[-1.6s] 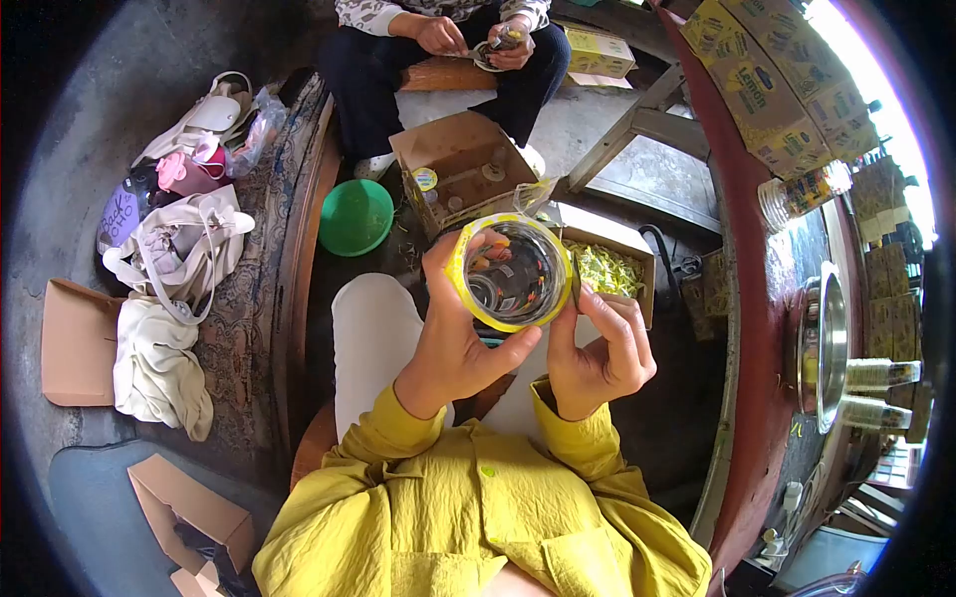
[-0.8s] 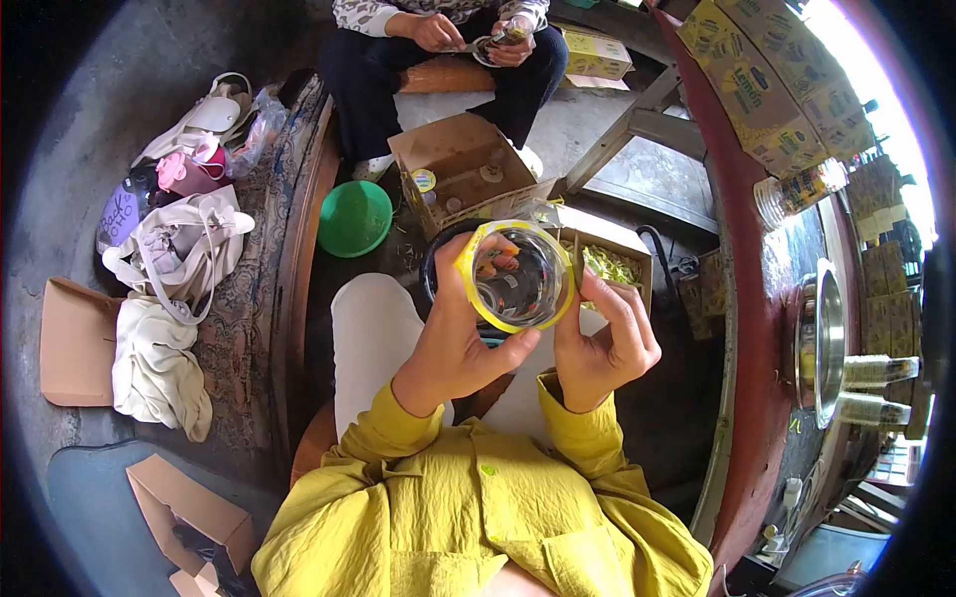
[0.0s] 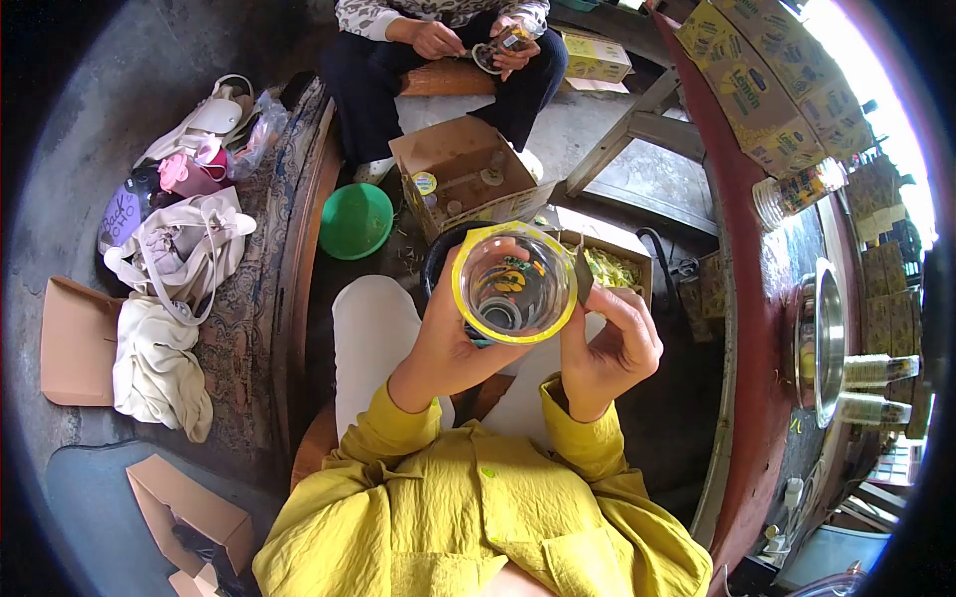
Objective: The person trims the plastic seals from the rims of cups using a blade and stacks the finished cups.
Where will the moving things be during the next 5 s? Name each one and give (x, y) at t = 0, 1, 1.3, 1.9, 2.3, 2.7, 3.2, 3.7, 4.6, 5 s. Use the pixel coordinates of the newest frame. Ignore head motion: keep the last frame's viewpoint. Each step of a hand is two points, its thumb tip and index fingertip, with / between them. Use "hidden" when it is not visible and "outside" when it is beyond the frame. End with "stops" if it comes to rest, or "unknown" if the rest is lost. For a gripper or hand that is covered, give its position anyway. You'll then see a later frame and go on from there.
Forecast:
clear printed plastic cup with yellow rim: (514, 285) (514, 305) (521, 317) (521, 309) (516, 289) (520, 299) (525, 313) (525, 315) (523, 295) (525, 301)
thin yellow seal strip: hidden (630, 287) (641, 297) (640, 280) (643, 300) (651, 317) (659, 287) (659, 279) (682, 307) (683, 306)
left hand: (538, 341)/(507, 241) (545, 351)/(527, 263) (546, 370)/(543, 285) (539, 365)/(527, 255) (547, 328)/(511, 243) (543, 330)/(525, 256) (545, 361)/(545, 274) (553, 363)/(541, 270) (546, 338)/(531, 253) (546, 350)/(541, 259)

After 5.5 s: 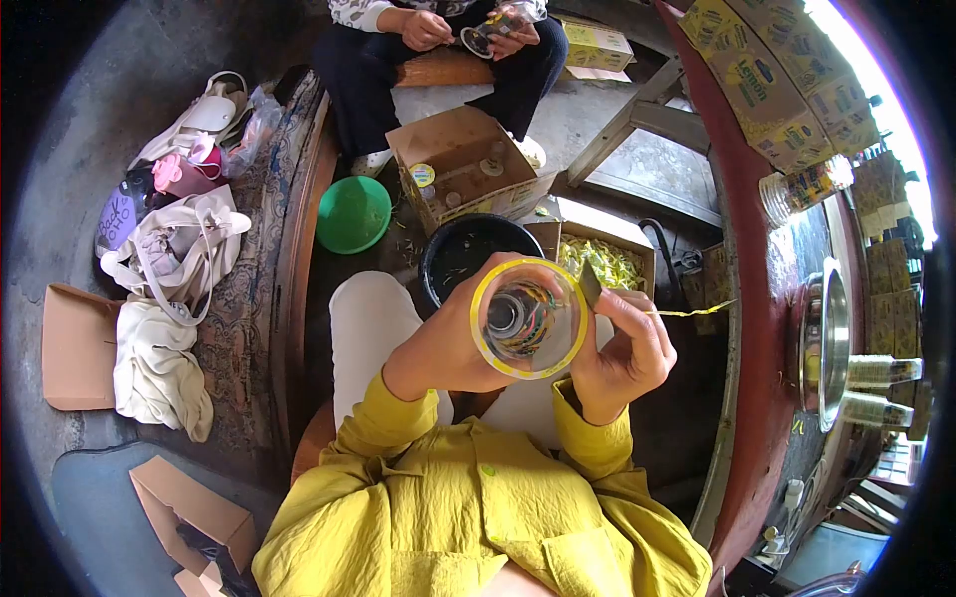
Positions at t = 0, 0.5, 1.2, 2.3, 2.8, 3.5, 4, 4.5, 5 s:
clear printed plastic cup with yellow rim: (526, 318) (516, 304) (528, 293) (524, 286) (482, 235) (482, 260) (472, 307) (569, 167) (854, 119)
metal cutter blade: (590, 285) (615, 292) (609, 256) (626, 262) (590, 265) (584, 266) (585, 268) (588, 265) (594, 270)
left hand: (544, 370)/(552, 285) (540, 357)/(525, 255) (536, 308)/(539, 243) (540, 305)/(545, 240) (510, 254)/(482, 201) (486, 283)/(463, 259) (463, 306)/(462, 285) (571, 188)/(549, 161) unknown
right hand: (585, 298)/(602, 291) (599, 300)/(627, 297) (603, 259)/(620, 239) (622, 260)/(638, 235) (592, 264)/(596, 250) (587, 264)/(593, 250) (587, 265)/(593, 250) (588, 265)/(594, 252) (594, 265)/(601, 251)

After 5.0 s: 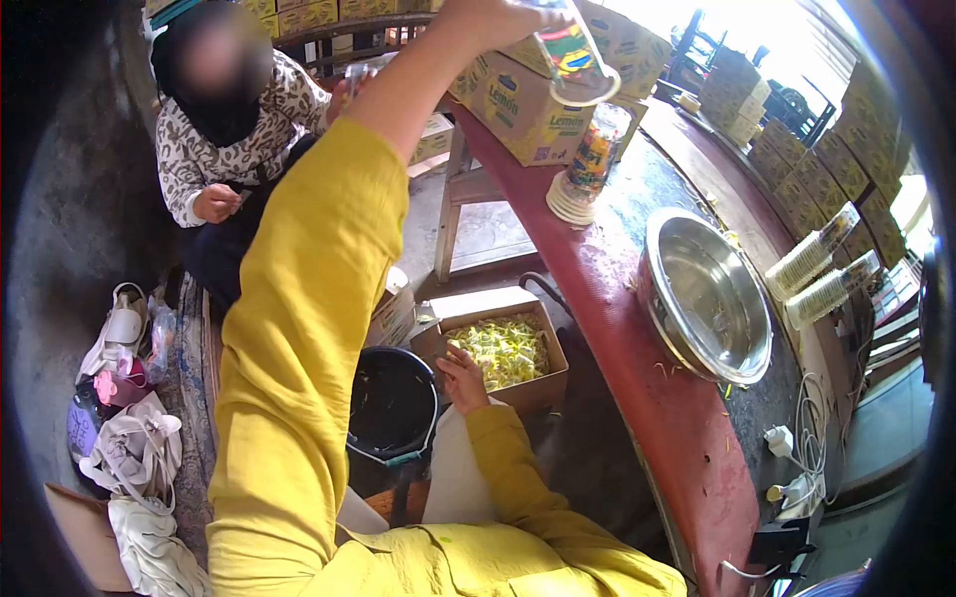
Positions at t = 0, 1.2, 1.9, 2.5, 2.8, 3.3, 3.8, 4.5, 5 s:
clear printed plastic cup with yellow rim: (571, 54) (593, 152) stops
metal cutter blade: (445, 364) (442, 359) (435, 355) (433, 357) (432, 360) (444, 362) (416, 382) (341, 404) (338, 407)
clear plastic cup with yellow lemon seal: hidden hidden hidden (340, 350) (304, 326) (276, 353) (320, 393) (339, 401) (342, 405)
left hand: (554, 10)/outside (346, 229)/(335, 211) (327, 351)/(328, 334) (345, 362)/(334, 362) (299, 314)/(290, 329) (251, 397)/(275, 369) (334, 405)/(325, 387) (362, 416)/(342, 385) (362, 420)/(346, 388)
right hand: (440, 361)/(446, 344) (441, 359)/(448, 343) (432, 359)/(439, 341) (431, 359)/(437, 342) (433, 359)/(436, 343) (442, 368)/(450, 349) (413, 388)/(420, 363) (356, 414)/(339, 399) (354, 416)/(337, 404)

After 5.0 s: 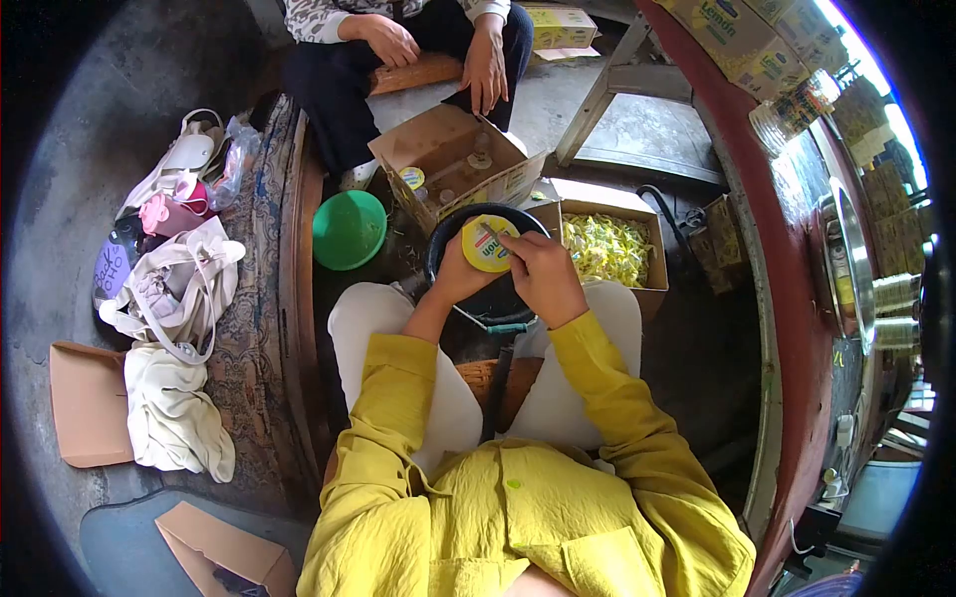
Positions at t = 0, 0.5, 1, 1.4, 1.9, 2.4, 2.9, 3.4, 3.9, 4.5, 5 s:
metal cutter blade: (500, 242) (498, 240) (510, 257) (539, 254) (508, 240) (497, 238) (493, 237) (494, 238) (494, 241) stops
clear plastic cup with yellow lemon seal: (488, 245) (488, 245) (480, 237) (475, 225) (484, 240) stops
left hand: (509, 268)/(499, 227) (508, 266)/(494, 227) (503, 258)/(482, 220) (494, 247)/(467, 212) (508, 255)/(470, 223) stops
right hand: (517, 257)/(502, 237) (515, 260)/(500, 239) (535, 281)/(518, 262) (556, 273)/(545, 250) (522, 259)/(513, 237) (508, 253)/(497, 232) (508, 254)/(495, 233) (508, 257)/(496, 235) (509, 257)/(496, 239) (509, 258)/(497, 244) (512, 263)/(499, 249)

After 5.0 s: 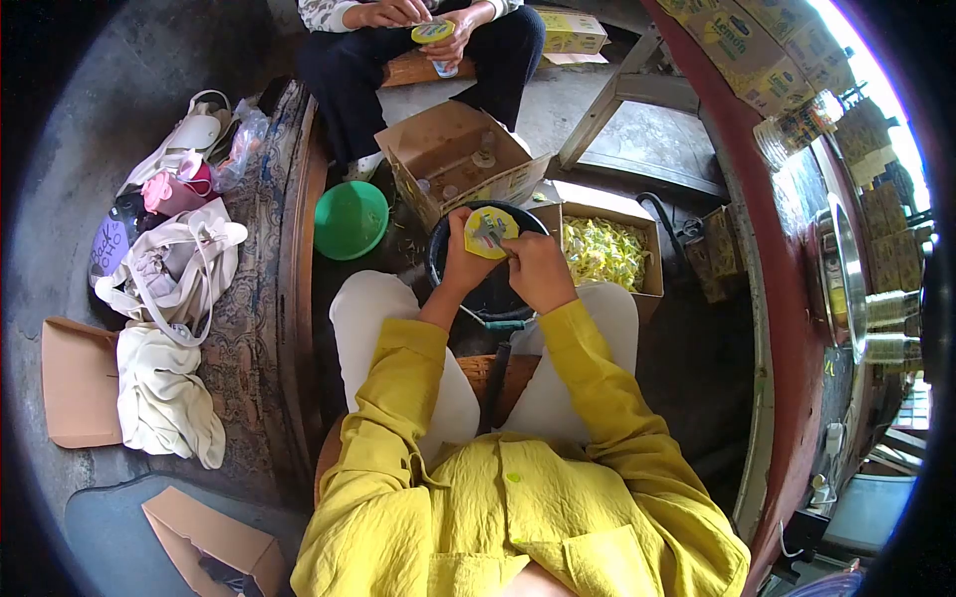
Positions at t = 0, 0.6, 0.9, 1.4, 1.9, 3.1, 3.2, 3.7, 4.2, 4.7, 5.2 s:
metal cutter blade: (497, 242) (522, 264) (578, 281) (588, 285) (593, 284) (599, 282) (599, 282) (597, 278) (596, 276) (597, 268) (610, 206)
clear plastic cup with yellow lemon seal: (490, 234) (483, 232) (484, 239) (468, 264) (465, 274) (478, 270) (474, 279) (482, 284) (499, 273) (513, 218) (489, 153)
left hand: (510, 250)/(474, 214) (509, 245)/(468, 212) (503, 254)/(470, 220) (471, 270)/(458, 248) (461, 277)/(455, 253) (473, 288)/(470, 260) (467, 285)/(467, 267) (472, 289)/(469, 285) (491, 270)/(491, 266) (528, 210)/(517, 201) (444, 120)/(519, 109)
right hand: (517, 259)/(505, 244) (539, 283)/(529, 263) (579, 297)/(584, 273) (586, 299)/(591, 277) (592, 297)/(597, 272) (598, 296)/(603, 271) (598, 296)/(603, 271) (598, 290)/(601, 266) (597, 291)/(599, 266) (599, 278)/(602, 259) (612, 226)/(621, 192)

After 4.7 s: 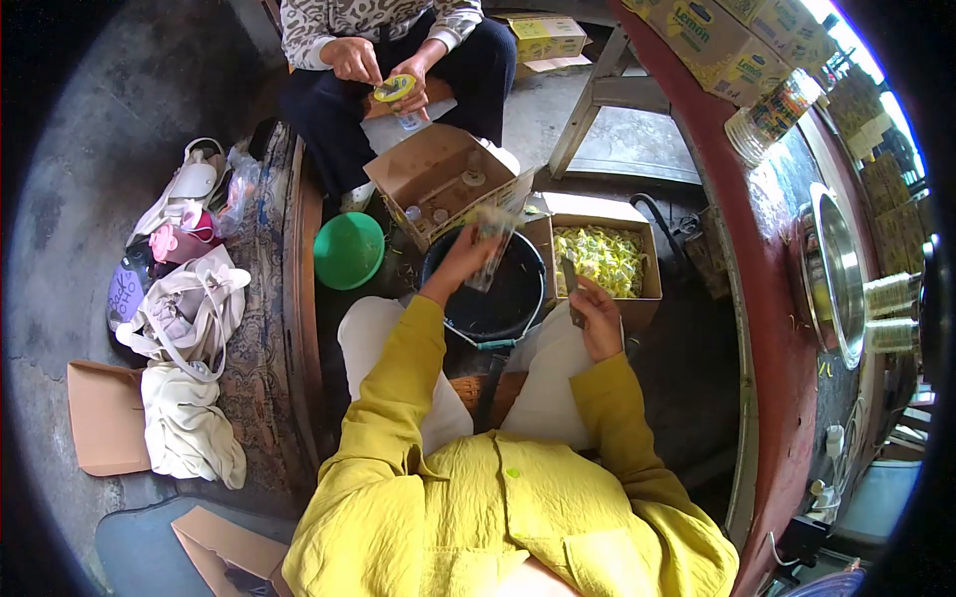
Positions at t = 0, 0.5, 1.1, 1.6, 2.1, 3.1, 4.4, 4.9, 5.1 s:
metal cutter blade: (572, 288) (559, 238) (528, 242) (521, 237) (521, 235) (487, 219) (499, 232) (519, 234) (526, 232)
clear plastic cup with yellow lemon seal: (487, 246) (431, 208) (401, 235) (393, 239) (400, 239) (459, 242) (472, 249) (481, 254) (485, 256)
left hand: (499, 239)/(491, 228) (386, 184)/(457, 157) (370, 233)/(427, 167) (372, 246)/(421, 178) (376, 246)/(422, 176) (486, 290)/(438, 206) (489, 291)/(457, 215) (501, 306)/(473, 223) (500, 315)/(476, 229)
right hand: (573, 299)/(577, 278) (562, 258)/(571, 221) (522, 260)/(536, 213) (513, 254)/(528, 209) (515, 254)/(523, 212) (543, 228)/(527, 209) (540, 232)/(519, 184) (560, 241)/(540, 191) (565, 243)/(543, 190)

